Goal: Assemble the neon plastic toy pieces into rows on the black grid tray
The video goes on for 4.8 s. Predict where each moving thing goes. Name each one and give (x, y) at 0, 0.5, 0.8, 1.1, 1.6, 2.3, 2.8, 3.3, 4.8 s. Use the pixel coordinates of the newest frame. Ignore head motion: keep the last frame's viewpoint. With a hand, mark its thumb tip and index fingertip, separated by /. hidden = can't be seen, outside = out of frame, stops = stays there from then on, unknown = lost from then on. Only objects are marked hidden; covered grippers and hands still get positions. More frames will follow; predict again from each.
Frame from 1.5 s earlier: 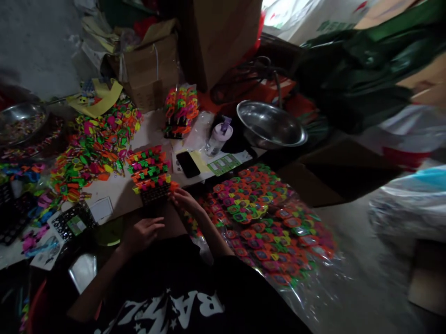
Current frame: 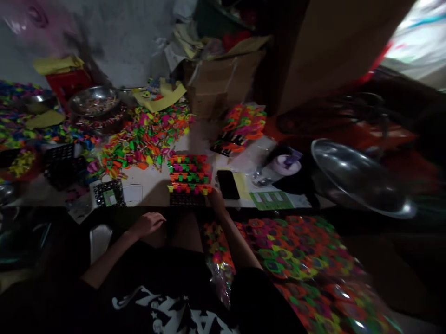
yellow plastic toy piece: hidden hidden hidden hidden (156, 213) (161, 199) (159, 196) (157, 199) (170, 198)
orange plastic toy piece: hidden hidden hidden (135, 176) (163, 215) (182, 199) (179, 198) (175, 196) (175, 195)
left hand: (161, 223)/(165, 223) (123, 184)/(125, 181) (126, 178)/(125, 179) (139, 190)/(145, 185) (159, 230)/(166, 231) (154, 209)/(158, 205) (159, 212)/(162, 205) (164, 202)/(163, 200) unknown
right hand: (207, 191)/(203, 190) (203, 195)/(203, 189) (209, 204)/(212, 197) (197, 215)/(194, 215) (165, 221)/(160, 221) (178, 198)/(178, 198) (178, 199)/(176, 198) (179, 200)/(177, 196) (176, 193)/(175, 189)

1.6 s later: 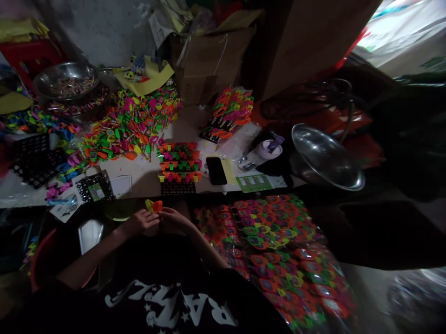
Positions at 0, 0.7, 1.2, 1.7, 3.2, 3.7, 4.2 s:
yellow plastic toy piece: (149, 204) (154, 190) (152, 187) (150, 190) (162, 188) stops
orange plastic toy piece: (157, 206) (175, 188) (171, 188) (168, 186) stops
left hand: (153, 220)/(160, 220) (147, 201)/(151, 196) (152, 203)/(155, 196) (156, 192)/(154, 190) unknown
right hand: (158, 211)/(154, 212) (170, 187)/(170, 188) (170, 188)/(168, 188) (171, 189)/(169, 185) (167, 182)/(166, 178) (171, 186)/(168, 182) (171, 192)/(169, 188)

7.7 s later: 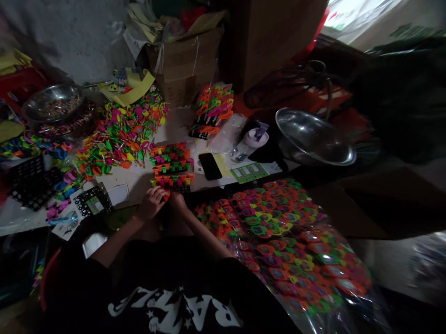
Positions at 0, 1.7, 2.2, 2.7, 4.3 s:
right hand: (169, 194)/(165, 192) (162, 202)/(159, 190) (175, 204)/(170, 199) unknown

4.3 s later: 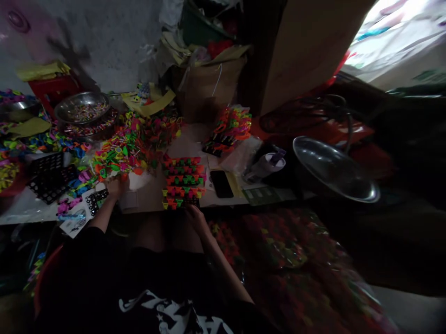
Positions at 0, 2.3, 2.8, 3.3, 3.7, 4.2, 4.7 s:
orange plastic toy piece: hidden hidden hidden (193, 232) (177, 236) (188, 215) (192, 213)
yellow plastic toy piece: hidden hidden hidden hidden (147, 244) (157, 217) (164, 216)

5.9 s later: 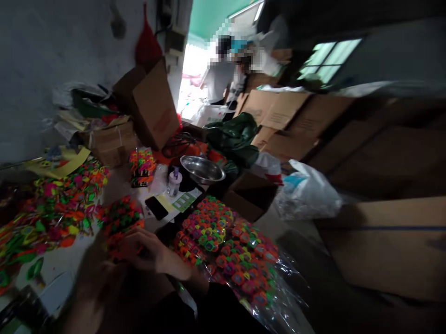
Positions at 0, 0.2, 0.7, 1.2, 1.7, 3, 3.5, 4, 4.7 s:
orange plastic toy piece: (125, 250) (126, 245) (132, 257) (132, 261) (134, 262) (132, 260) (132, 266) (137, 263) (143, 244)
yellow plastic toy piece: (104, 255) (106, 246) hidden hidden hidden hidden hidden hidden hidden
left hand: (119, 279)/(128, 268) (107, 265)/(112, 249) (115, 262)/(119, 254) (116, 265)/(120, 255) (122, 275)/(123, 263) (130, 270)/(125, 277) (130, 276)/(132, 280) (129, 277)/(130, 277) (130, 299)/(131, 283)
right hand: (125, 263)/(120, 248) (122, 264)/(121, 245) (126, 271)/(123, 255) (126, 269)/(123, 257) (130, 271)/(126, 262) (130, 270)/(124, 261) (130, 279)/(125, 272) (132, 277)/(130, 249) (136, 255)/(139, 255)

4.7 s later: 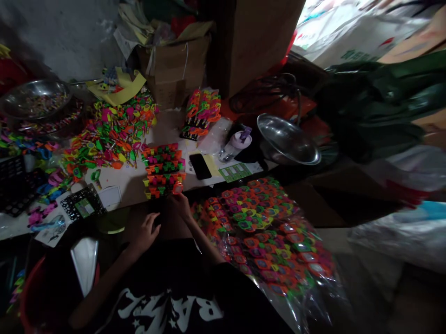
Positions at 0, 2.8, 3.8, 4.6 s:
left hand: (158, 225)/(160, 214) (168, 188)/(166, 183) (161, 192)/(164, 185) (169, 204)/(170, 196)
right hand: (169, 196)/(171, 197) (166, 189)/(164, 188) (165, 191)/(163, 189) (146, 198)/(146, 194)

